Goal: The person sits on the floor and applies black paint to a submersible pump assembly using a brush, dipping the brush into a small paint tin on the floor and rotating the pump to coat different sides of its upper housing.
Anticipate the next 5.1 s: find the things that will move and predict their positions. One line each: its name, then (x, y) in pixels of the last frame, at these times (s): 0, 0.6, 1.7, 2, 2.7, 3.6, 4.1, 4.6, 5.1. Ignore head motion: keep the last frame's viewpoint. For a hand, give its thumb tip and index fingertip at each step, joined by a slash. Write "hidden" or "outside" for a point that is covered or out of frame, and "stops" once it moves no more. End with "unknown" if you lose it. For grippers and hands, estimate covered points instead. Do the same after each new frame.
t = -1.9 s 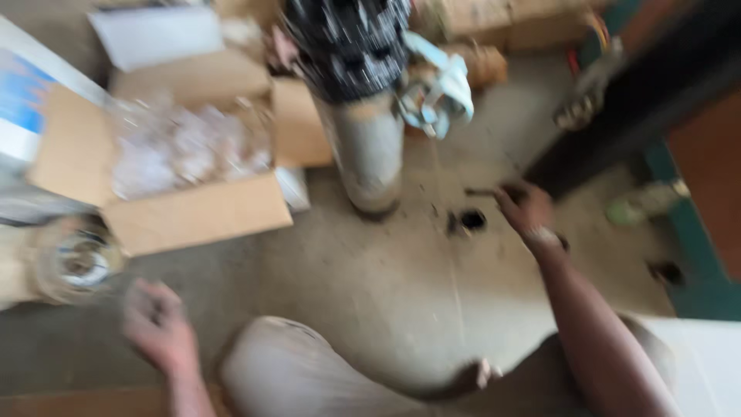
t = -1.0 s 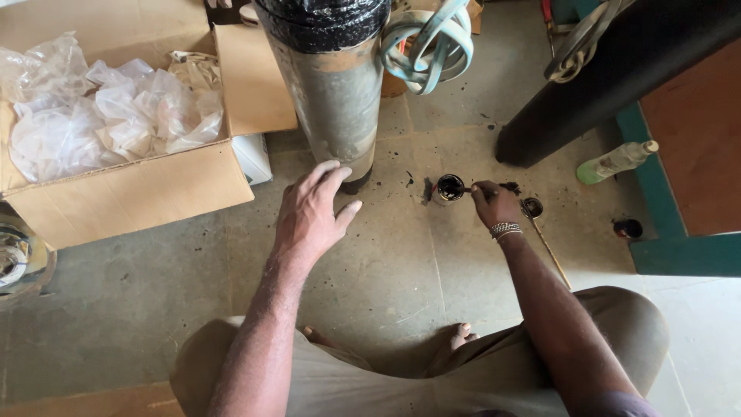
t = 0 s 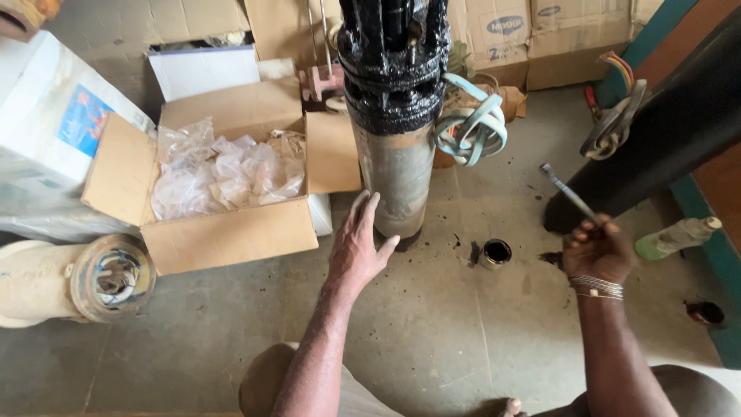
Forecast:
thin long-handled paintbrush: (575, 199) (526, 102) (476, 67) (529, 61) (560, 65) (633, 38) (579, 107) (527, 220) (524, 242)
left hand: (396, 239)/(373, 192) (396, 243)/(373, 194) (404, 246)/(380, 195) (402, 248)/(381, 197) (403, 239)/(373, 177) (394, 226)/(362, 171) (392, 216)/(370, 166) (399, 220)/(381, 166) (400, 222)/(380, 166)
right hand: (612, 221)/(603, 216) (503, 104)/(505, 97) (459, 72)/(459, 77) (491, 68)/(486, 73) (531, 55)/(532, 44) (630, 22)/(592, 20) (627, 104)/(607, 110) (528, 213)/(532, 212) (518, 234)/(522, 233)

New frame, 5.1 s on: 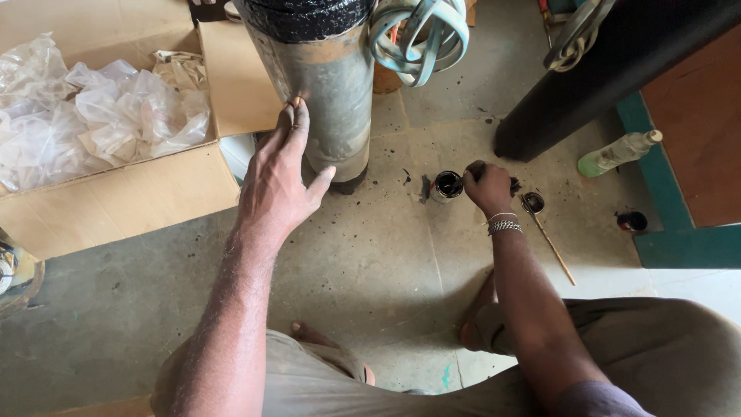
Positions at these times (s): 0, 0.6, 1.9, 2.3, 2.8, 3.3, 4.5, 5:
thin long-handled paintbrush: (469, 178) (476, 181) (588, 39) outside outside outside (503, 43) (512, 38)
left hand: (331, 169)/(296, 95) (332, 168)/(295, 94) (330, 163)/(287, 92) (333, 161)/(291, 94) (330, 164)/(291, 94) (329, 164)/(291, 93) (316, 169)/(283, 100) (312, 169)/(280, 104)
right hand: (463, 170)/(466, 169) (482, 170)/(483, 169) (624, 75)/(600, 79) (632, 57)/(604, 52) (587, 36)/(555, 41) (577, 27)/(550, 24) (546, 74)/(526, 54) (554, 74)/(530, 46)

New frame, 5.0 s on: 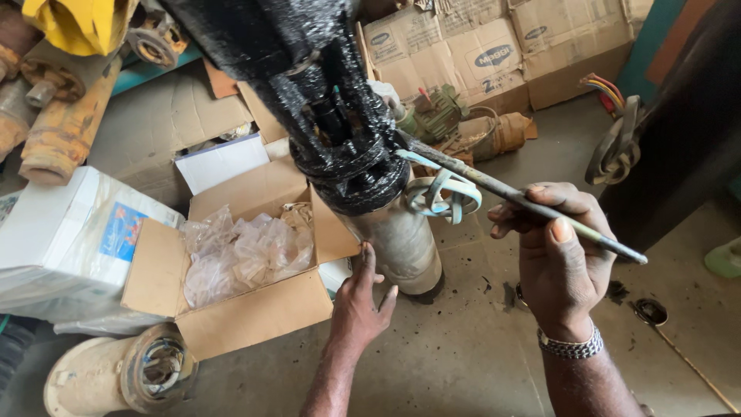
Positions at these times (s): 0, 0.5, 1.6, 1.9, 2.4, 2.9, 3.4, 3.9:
thin long-handled paintbrush: (521, 199) (540, 179) (544, 65) (503, 13) (457, 21) outside outside (369, 107)
left hand: (393, 289)/(365, 242) (402, 291)/(366, 236) (405, 288)/(373, 235) (401, 283)/(371, 236) (383, 283)/(366, 244) (373, 274)/(368, 245) (377, 270)/(371, 241) (394, 271)/(376, 232)
right hand: (563, 225)/(541, 201) (593, 218)/(576, 200) (642, 124)/(605, 129) (581, 3)/(562, 12) (455, 18)/(447, 20) (400, 16)/(396, 20) outside (369, 127)/(358, 111)

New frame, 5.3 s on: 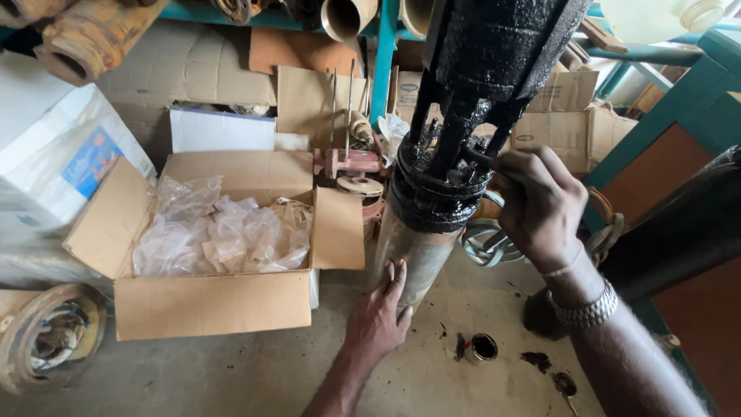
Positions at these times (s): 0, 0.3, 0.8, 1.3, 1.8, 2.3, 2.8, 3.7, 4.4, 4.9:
thin long-handled paintbrush: (504, 170) (511, 173) (512, 182) (501, 178) (503, 182) (603, 253) (533, 315) (512, 348) (503, 352) (518, 375)
left hand: (411, 309)/(398, 254) (409, 310)/(397, 255) (409, 313)/(398, 257) (408, 314)/(396, 257) (402, 314)/(393, 259) (396, 316)/(389, 262) (399, 315)/(391, 270) (402, 314)/(392, 270) stops
right hand: (512, 176)/(508, 165) (511, 172)/(509, 165) (506, 173)/(507, 169) (506, 173)/(503, 171) (497, 181)/(498, 171) (589, 235)/(592, 229) (532, 309)/(536, 310) (509, 345)/(511, 343) (498, 350)/(499, 346) (537, 369)/(531, 370)

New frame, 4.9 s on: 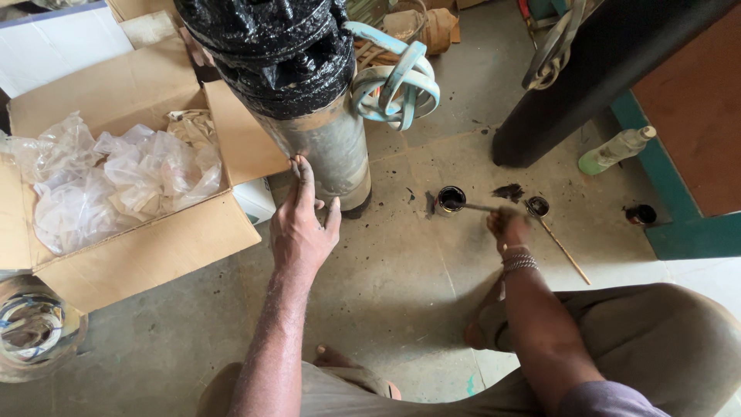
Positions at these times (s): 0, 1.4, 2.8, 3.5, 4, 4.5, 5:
thin long-handled paintbrush: (484, 208) (312, 12) hidden outside outside hidden hidden
left hand: (336, 201)/(300, 153) (330, 201)/(291, 154) (360, 198)/(317, 144) (365, 196)/(321, 142) (368, 193)/(324, 137) stops
right hand: (502, 197)/(496, 200) outside outside outside outside outside outside

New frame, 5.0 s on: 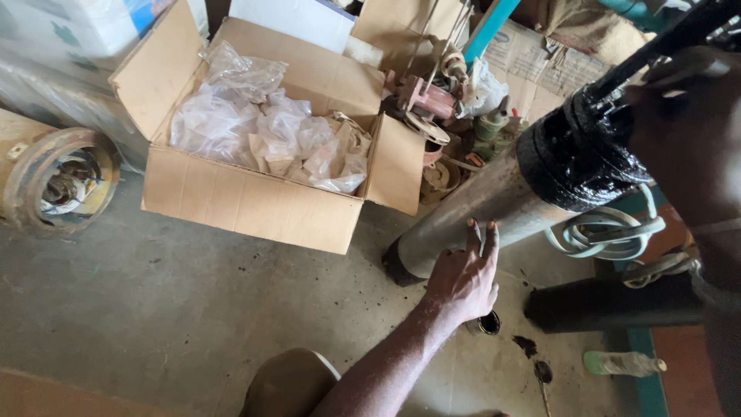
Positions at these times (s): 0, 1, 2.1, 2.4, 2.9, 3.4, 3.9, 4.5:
thin long-handled paintbrush: hidden (677, 85) (644, 101) (656, 90) (724, 118) outside hidden hidden
steel submersible pump with black upper housing: (570, 162) (570, 162) (570, 162) (570, 162) (570, 162) (570, 162) (573, 180) (513, 176)
left hand: (492, 286)/(487, 220) (494, 291)/(488, 223) (486, 294)/(480, 219) (489, 292)/(483, 218) (493, 292)/(486, 217) (490, 279)/(481, 212) (518, 241)/(471, 168) (520, 226)/(459, 156)
right hand: (641, 97)/(664, 95) (638, 115)/(660, 111) (634, 112)/(641, 94) (637, 102)/(646, 98) (675, 96)/(670, 89) outside (559, 241)/(558, 238) (493, 188)/(485, 176)

